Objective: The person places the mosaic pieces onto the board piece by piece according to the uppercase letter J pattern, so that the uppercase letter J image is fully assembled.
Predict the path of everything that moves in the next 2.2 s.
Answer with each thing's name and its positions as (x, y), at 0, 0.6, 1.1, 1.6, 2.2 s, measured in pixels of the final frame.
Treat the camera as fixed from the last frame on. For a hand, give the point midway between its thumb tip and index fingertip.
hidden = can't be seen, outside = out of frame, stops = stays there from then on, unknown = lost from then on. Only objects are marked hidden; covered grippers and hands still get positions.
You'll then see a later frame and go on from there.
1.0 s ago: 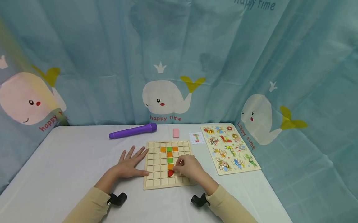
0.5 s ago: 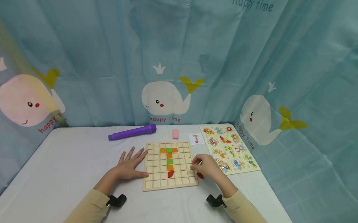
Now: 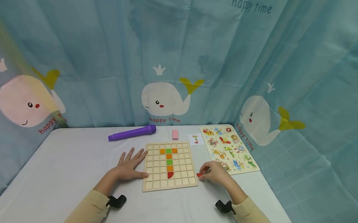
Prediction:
red quarter-circle mosaic piece: (200, 175) (200, 175) (197, 169) (184, 166) (168, 169)
right hand: (196, 178) (197, 179) (193, 171) (180, 168) (164, 171)

